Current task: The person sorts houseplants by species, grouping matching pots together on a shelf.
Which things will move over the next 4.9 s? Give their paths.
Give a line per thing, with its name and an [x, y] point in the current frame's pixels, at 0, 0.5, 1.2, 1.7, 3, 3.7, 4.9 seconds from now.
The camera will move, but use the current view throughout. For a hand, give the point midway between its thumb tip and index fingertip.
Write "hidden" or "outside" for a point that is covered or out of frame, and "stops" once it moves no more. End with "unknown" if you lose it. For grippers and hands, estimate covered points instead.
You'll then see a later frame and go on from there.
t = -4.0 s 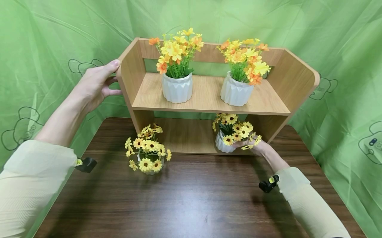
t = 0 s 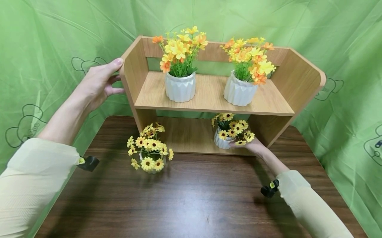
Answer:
right hand: [235, 137] [239, 142] [241, 150] [231, 154] [190, 157] [176, 159] [156, 159]

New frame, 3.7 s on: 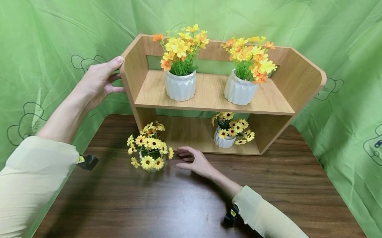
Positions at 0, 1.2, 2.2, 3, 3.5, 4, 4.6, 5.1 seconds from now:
white pot of small yellow daisies: [150, 151] [150, 151] [151, 151] [156, 153] [166, 143] [175, 135] [178, 130] [178, 128]
right hand: [176, 158] [156, 158] [158, 155] [164, 155] unknown

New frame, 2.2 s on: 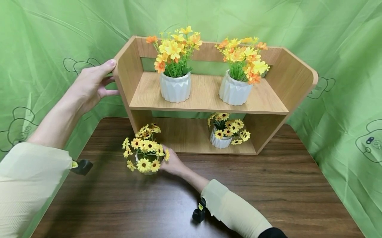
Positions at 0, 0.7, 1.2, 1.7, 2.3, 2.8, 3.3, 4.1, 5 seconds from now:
white pot of small yellow daisies: [147, 154] [152, 155] [162, 146] [171, 137] [174, 131] stops

